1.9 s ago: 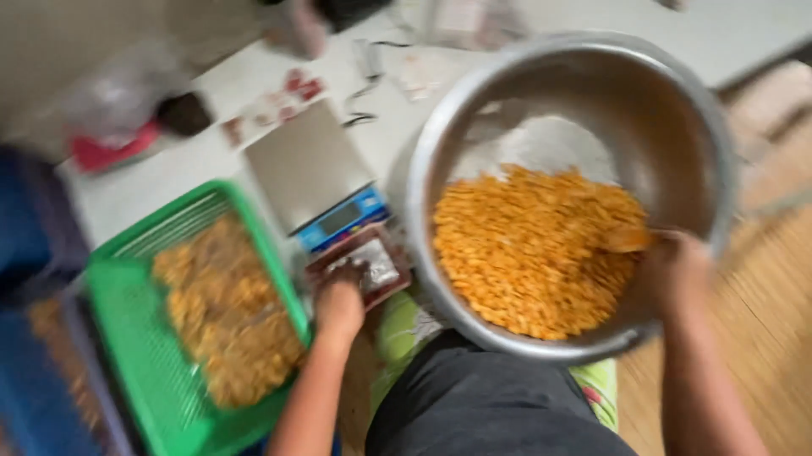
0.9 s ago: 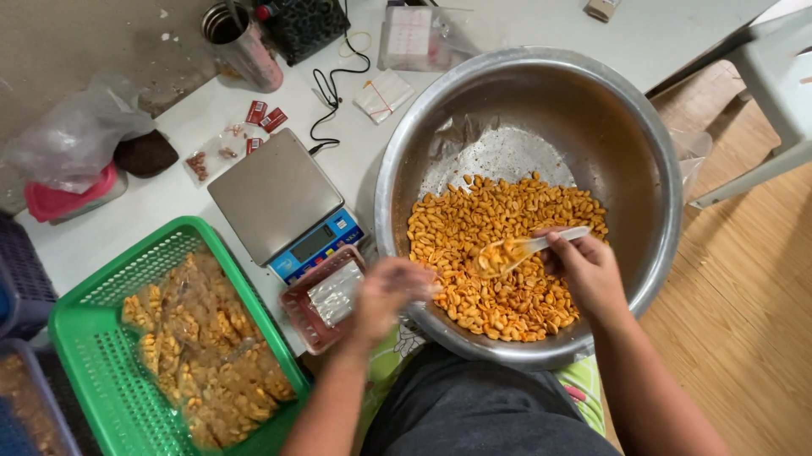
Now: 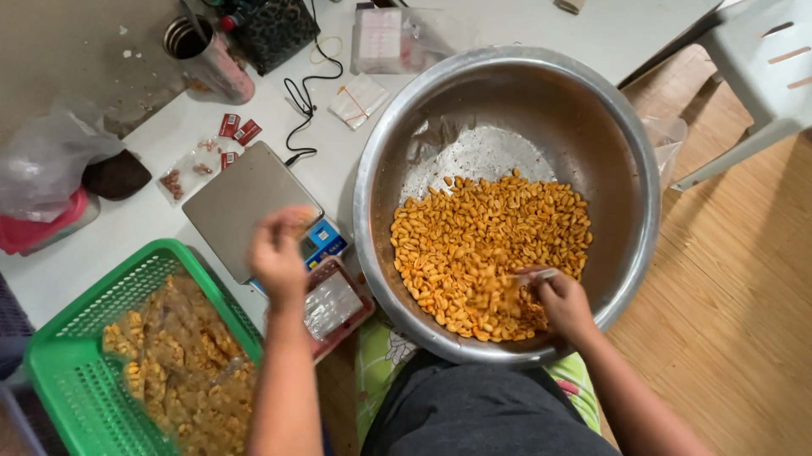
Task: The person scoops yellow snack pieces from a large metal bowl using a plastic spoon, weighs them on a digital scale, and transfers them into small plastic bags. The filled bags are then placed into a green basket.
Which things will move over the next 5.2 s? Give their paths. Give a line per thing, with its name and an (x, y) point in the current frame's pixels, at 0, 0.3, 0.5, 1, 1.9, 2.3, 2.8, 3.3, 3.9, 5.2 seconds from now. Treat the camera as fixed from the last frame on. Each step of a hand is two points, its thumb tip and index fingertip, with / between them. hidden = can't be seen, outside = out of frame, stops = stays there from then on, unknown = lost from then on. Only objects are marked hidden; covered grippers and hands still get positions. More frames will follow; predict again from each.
plastic spoon: (520, 281) (505, 271) (500, 256) (474, 271) (481, 240) (483, 238) (486, 235) (480, 227) (541, 205) (539, 242)
small clear snack bag: (296, 222) (254, 230) (249, 234) (249, 234) (249, 234) (249, 234) (249, 234) (249, 234) (249, 234) hidden
small clear snack bag: hidden hidden hidden hidden hidden hidden (287, 277) (441, 273) (328, 218) (251, 213)
left hand: (299, 217)/(301, 218) (299, 249)/(281, 239) (315, 320)/(312, 312) (304, 311)/(313, 298) (317, 312)/(319, 308) (303, 301)/(309, 299) (284, 269)/(294, 268) (458, 283)/(453, 262) (323, 223)/(337, 223) (313, 297)/(308, 294)
right hand: (532, 279)/(526, 294) (524, 262)/(514, 266) (522, 245)/(513, 253) (491, 261)/(484, 267) (505, 228)/(493, 227) (506, 226)/(495, 224) (510, 223)/(499, 220) (509, 222)/(493, 216) (569, 192)/(555, 190) (563, 235)/(554, 235)

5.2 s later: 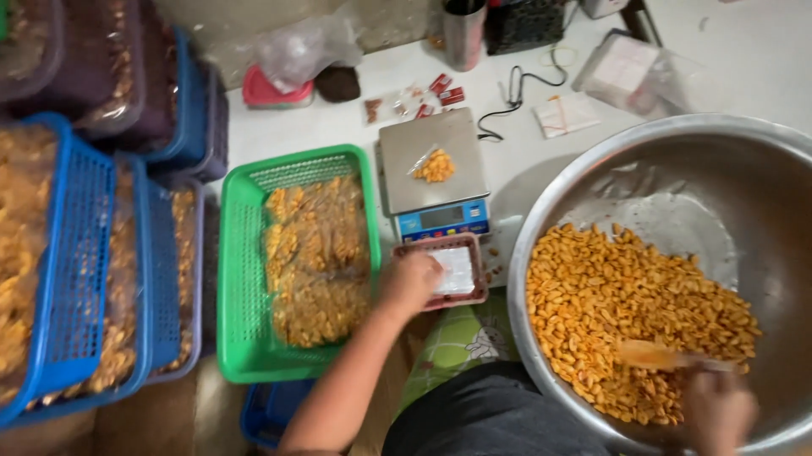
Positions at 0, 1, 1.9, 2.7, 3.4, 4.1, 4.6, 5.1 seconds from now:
plastic spoon: (670, 358) (619, 336) (692, 327) (719, 331) (722, 329) (737, 331) (752, 345) (757, 351)
small clear snack bag: (434, 166) (434, 166) (434, 166) (434, 166) (599, 330) (498, 272) (443, 240) (443, 240)
small clear snack bag: hidden (433, 238) (610, 342) (425, 175) (432, 168) (432, 168) (556, 245) (601, 331)
left hand: (434, 273)/(428, 268) (443, 253)/(450, 232) (617, 361)/(616, 339) (437, 170)/(445, 164) (600, 346)/(624, 304) (465, 207)/(468, 199) (531, 222)/(520, 212) (594, 314)/(604, 301)
right hand: (706, 369)/(692, 362) (648, 339)/(626, 335) (733, 344)/(716, 333) (762, 340)/(743, 332) (761, 353)/(742, 332) (779, 345)/(768, 334) (797, 361)/(784, 347) (804, 369)/(791, 355)

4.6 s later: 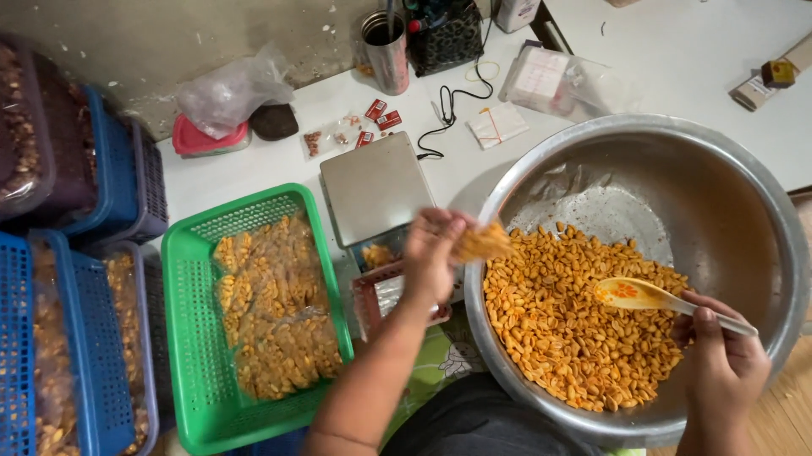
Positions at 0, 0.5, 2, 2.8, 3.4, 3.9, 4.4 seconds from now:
plastic spoon: (666, 301) (671, 306) (674, 299) (674, 295) (642, 326) (621, 347) (588, 307)
small clear snack bag: (377, 256) (377, 256) (344, 233) (350, 218) (355, 208) stops
small clear snack bag: (480, 242) (538, 314) (350, 182) (345, 174) hidden hidden hidden
left hand: (456, 225)/(445, 216) (531, 299)/(539, 285) (318, 220)/(312, 208) (391, 201)/(368, 173) (266, 289)/(251, 273) (387, 290)/(388, 289) (393, 282)/(409, 268)
right hand: (701, 308)/(691, 297) (708, 314)/(698, 303) (709, 303)/(700, 293) (717, 302)/(701, 289) unknown

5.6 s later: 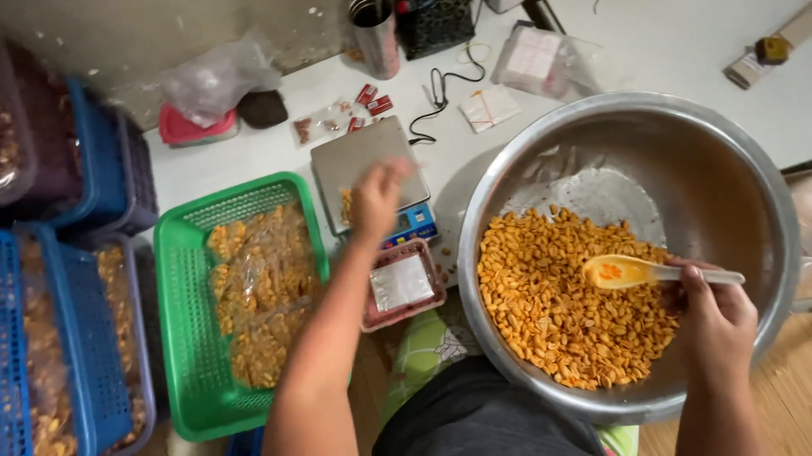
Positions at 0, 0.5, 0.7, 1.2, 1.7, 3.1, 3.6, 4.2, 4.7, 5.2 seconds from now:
plastic spoon: (655, 272) (636, 261) (630, 257) (618, 250) (563, 290) (588, 265) (673, 252) (654, 257) (696, 287) (763, 316)
large metal bowl: (629, 256) (629, 256) (629, 256) (629, 256) (629, 256) (629, 256) (629, 256) (629, 256) (629, 256) (685, 190)
small clear snack bag: (348, 205) (356, 225) (224, 275) hidden hidden hidden hidden hidden hidden hidden
small clear snack bag: (398, 171) (366, 163) (366, 163) (366, 163) (366, 163) (366, 163) (366, 163) (331, 244) hidden hidden
small clear snack bag: hidden hidden hidden hidden hidden (540, 282) (392, 205) (353, 192) stops
left hand: (397, 175)/(409, 175) (336, 220)/(336, 216) (236, 271)/(238, 266) (369, 269)/(364, 256) (402, 288)/(401, 261) (545, 301)/(553, 264) (399, 211)/(408, 203) (305, 246)/(297, 232) (375, 282)/(350, 256) (477, 260)/(465, 228)

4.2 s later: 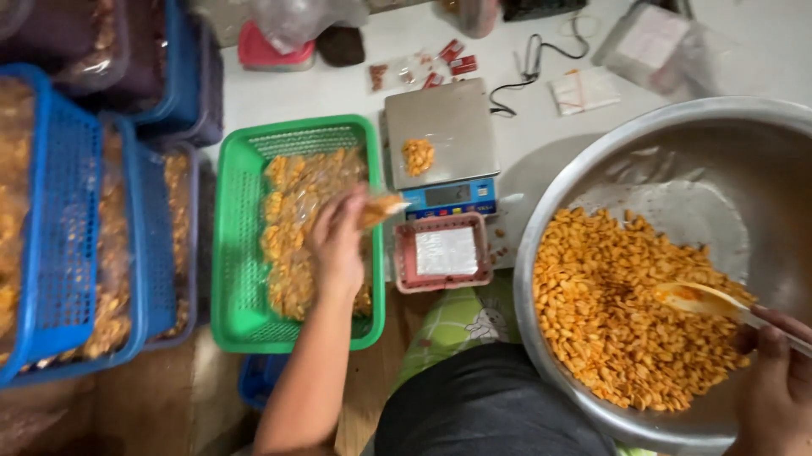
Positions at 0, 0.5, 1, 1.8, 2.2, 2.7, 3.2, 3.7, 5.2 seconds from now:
plastic spoon: (728, 307) (766, 350) outside outside (759, 399) (656, 334) (671, 314) (725, 311) (723, 286)
large metal bowl: (695, 274) (695, 274) (800, 244) (799, 236) (678, 283) stops
small clear snack bag: (419, 156) (419, 156) (419, 156) (419, 156) (419, 156) (419, 156) (419, 156) (419, 156) (329, 235)
small clear snack bag: hidden hidden hidden hidden hidden hidden (442, 228) (600, 317) (410, 126)
left hand: (356, 206)/(351, 189) (416, 258)/(397, 226) (534, 264)/(528, 226) (483, 248)/(479, 223) (495, 255)/(501, 242) (427, 264)/(424, 246) (420, 223)/(433, 224) (612, 336)/(608, 321) (330, 233)/(332, 230)
right hand: (774, 329)/(763, 314) (803, 364)/(796, 353) outside outside (802, 416)/(794, 413) (655, 331)/(654, 338) (699, 310)/(684, 307) (760, 309)/(736, 306) (751, 268)/(746, 287)

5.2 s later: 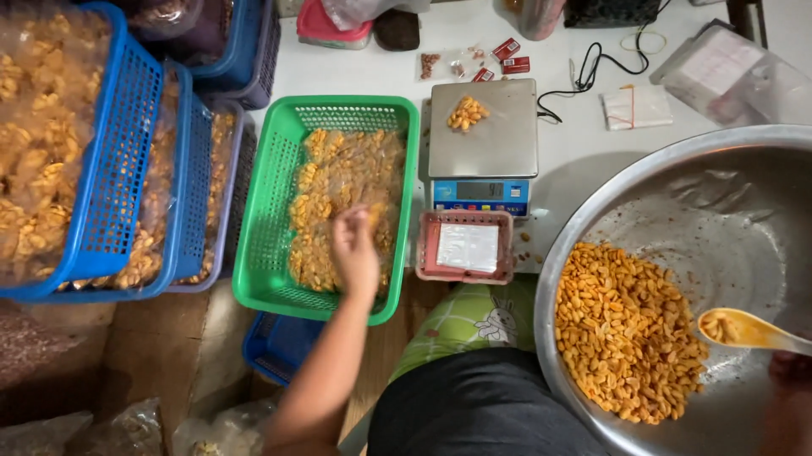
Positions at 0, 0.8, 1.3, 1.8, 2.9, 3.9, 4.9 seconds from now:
plastic spoon: (765, 336) (648, 339) (686, 338) (724, 342) (787, 401) (787, 411) (733, 341)
small clear snack bag: (467, 114) (467, 114) (467, 114) (467, 114) (604, 246) (587, 214) hidden
small clear snack bag: hidden hidden (485, 237) (620, 335) (471, 148) (471, 148) hidden
left hand: (370, 215)/(371, 212) (452, 263)/(455, 242) (480, 227)/(488, 232) (619, 366)/(623, 333) (575, 216)/(567, 201) (573, 213)/(590, 215) (328, 219)/(335, 212)
right hand: (801, 322)/(792, 341) (672, 338)/(657, 341) (726, 342)/(705, 333) (753, 359)/(741, 348) outside outside (793, 366)/(778, 348)

